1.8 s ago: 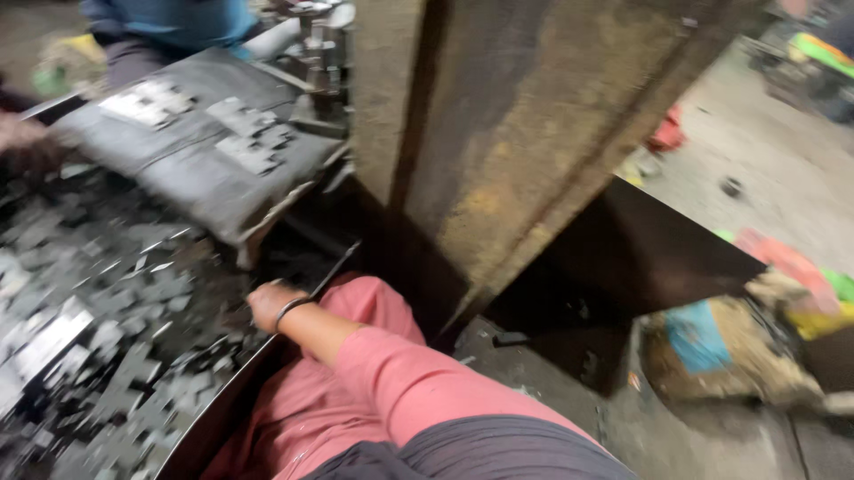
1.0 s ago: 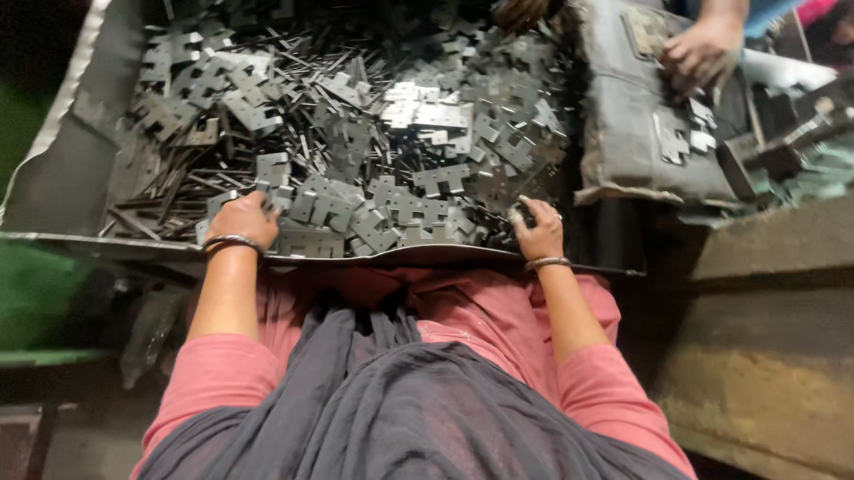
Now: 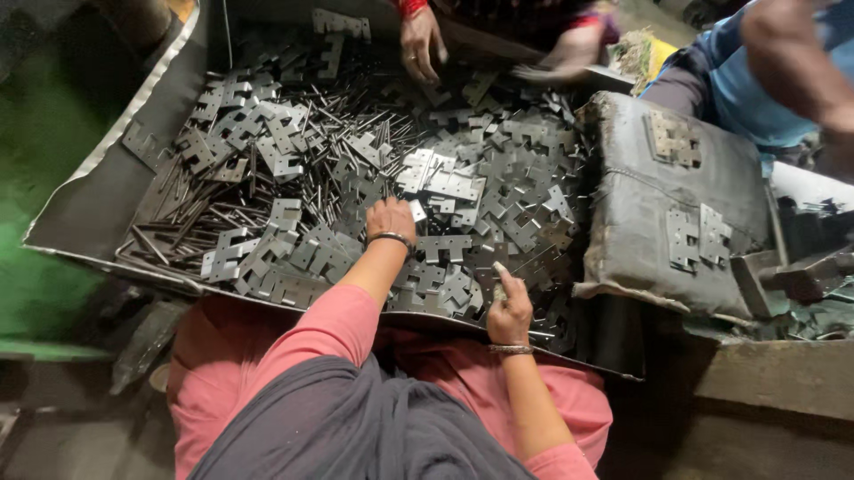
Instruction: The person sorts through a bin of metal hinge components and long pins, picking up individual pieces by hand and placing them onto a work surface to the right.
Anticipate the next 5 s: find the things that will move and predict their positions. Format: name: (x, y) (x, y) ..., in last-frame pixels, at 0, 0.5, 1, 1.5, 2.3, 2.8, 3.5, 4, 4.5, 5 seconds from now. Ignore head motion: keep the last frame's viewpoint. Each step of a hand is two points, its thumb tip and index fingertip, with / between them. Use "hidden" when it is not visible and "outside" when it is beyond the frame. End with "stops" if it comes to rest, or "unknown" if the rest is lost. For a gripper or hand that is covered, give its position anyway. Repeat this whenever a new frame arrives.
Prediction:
notched steel hinge leaf: (404, 213) (387, 235) (432, 269) (693, 244) hidden hidden hidden hidden hidden hidden
notched steel hinge leaf: (491, 284) (517, 273) (453, 276) (697, 242) (664, 254) (664, 254) hidden hidden hidden hidden
notched steel hinge leaf: hidden hidden hidden (362, 191) (293, 195) (391, 232) (405, 302) (524, 258) (644, 243) (644, 243)
notched steel hinge leaf: hidden hidden hidden hidden (380, 233) (380, 233) (380, 233) (380, 233) (375, 217) (378, 205)
long steel hinge pin: hidden hidden hidden hidden hidden (516, 298) (413, 309) hidden hidden hidden
left hand: (404, 217)/(401, 210) (388, 210)/(397, 213) (437, 300)/(438, 266) (369, 239)/(366, 209) (331, 199)/(322, 173) (401, 241)/(400, 236) (414, 286)/(440, 279) (472, 274)/(463, 242) (377, 222)/(375, 216) (390, 217)/(396, 206)
right hand: (502, 292)/(502, 266) (518, 288)/(518, 255) (457, 298)/(457, 263) (664, 269)/(681, 236) (540, 293)/(546, 283) (529, 307)/(534, 299) (502, 321)/(470, 306) (546, 282)/(554, 254) (597, 255)/(608, 229) (526, 271)/(529, 257)

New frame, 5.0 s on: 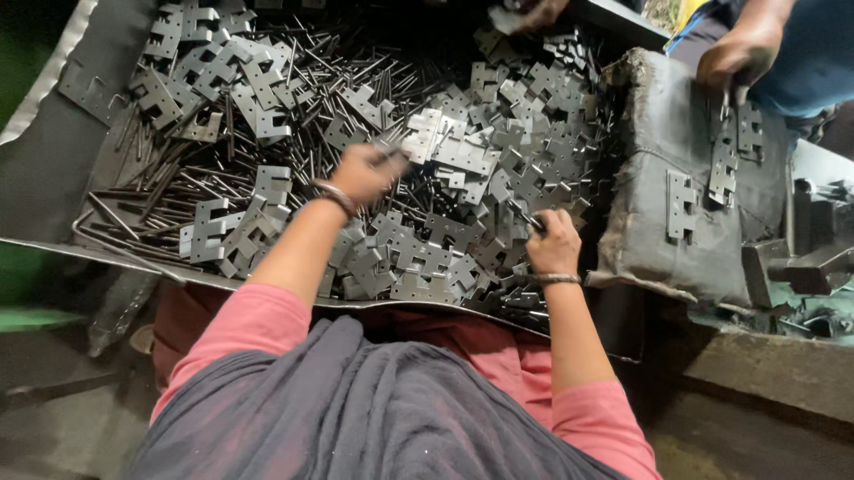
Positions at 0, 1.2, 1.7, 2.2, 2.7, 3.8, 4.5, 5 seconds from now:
notched steel hinge leaf: (387, 156) (450, 244) (721, 187) (706, 219) stops
notched steel hinge leaf: hidden hidden (371, 234) (346, 189) (396, 190) (481, 242) (760, 195) (741, 219)
notched steel hinge leaf: hidden hidden hidden hidden hidden hidden (349, 230) (271, 141)
left hand: (396, 169)/(402, 156) (471, 242)/(455, 226) (369, 284)/(367, 268) (341, 173)/(358, 178) (390, 191)/(393, 163) (442, 249)/(436, 217) (344, 245)/(350, 223) (297, 164)/(283, 128)
right hand: (535, 228)/(540, 214) (463, 265)/(470, 224) (700, 210)/(723, 177) (464, 228)/(459, 198) (484, 250)/(476, 234) (499, 249)/(494, 219) (744, 216)/(770, 194) (488, 170)/(487, 133)

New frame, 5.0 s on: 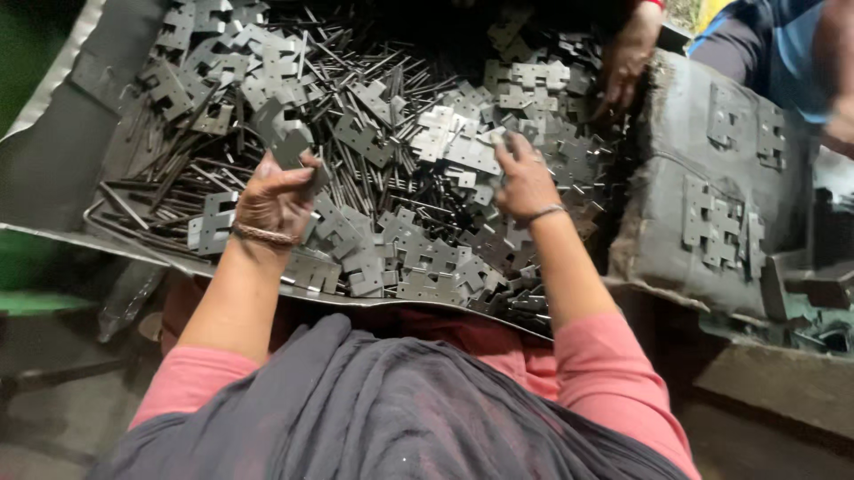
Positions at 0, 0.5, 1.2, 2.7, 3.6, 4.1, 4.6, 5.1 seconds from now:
notched steel hinge leaf: (286, 140) (438, 223) (424, 240) (690, 209) stops
notched steel hinge leaf: hidden hidden hidden (283, 127) (370, 179) (379, 232) (434, 280) (575, 230)
notched steel hinge leaf: hidden hidden hidden hidden (499, 253) (491, 246) (440, 282) (569, 237)
long steel hinge pin: hidden (508, 188) (431, 243) hidden hidden hidden hidden hidden
left hand: (310, 165)/(297, 127) (424, 220)/(431, 215) (422, 213)/(445, 208) (312, 154)/(299, 121) (369, 195)/(364, 185) (395, 216)/(403, 209) (439, 240)/(442, 255) (345, 261)/(336, 213)
right hand: (499, 180)/(501, 142) (515, 192)/(518, 166) (485, 219)/(502, 170) (453, 252)/(451, 220) (517, 268)/(513, 248) (486, 256)/(490, 243) (443, 298)/(442, 262) (573, 260)/(575, 230)

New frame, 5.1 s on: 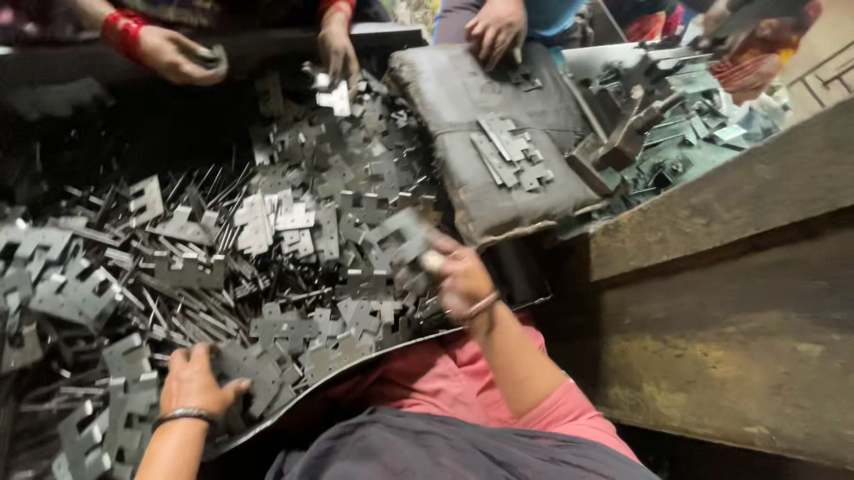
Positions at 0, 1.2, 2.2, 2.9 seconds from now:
notched steel hinge leaf: (403, 247) (530, 157) stops
notched steel hinge leaf: (408, 251) (535, 153) stops
notched steel hinge leaf: (220, 363) (81, 321) (272, 332) (408, 193)
left hand: (247, 381)/(210, 344) (96, 311)/(106, 287) (267, 303)/(289, 294) (242, 352)/(200, 317)
right hand: (434, 261)/(423, 234) (324, 245)/(302, 233) (349, 300)/(310, 291) (422, 212)/(419, 180)

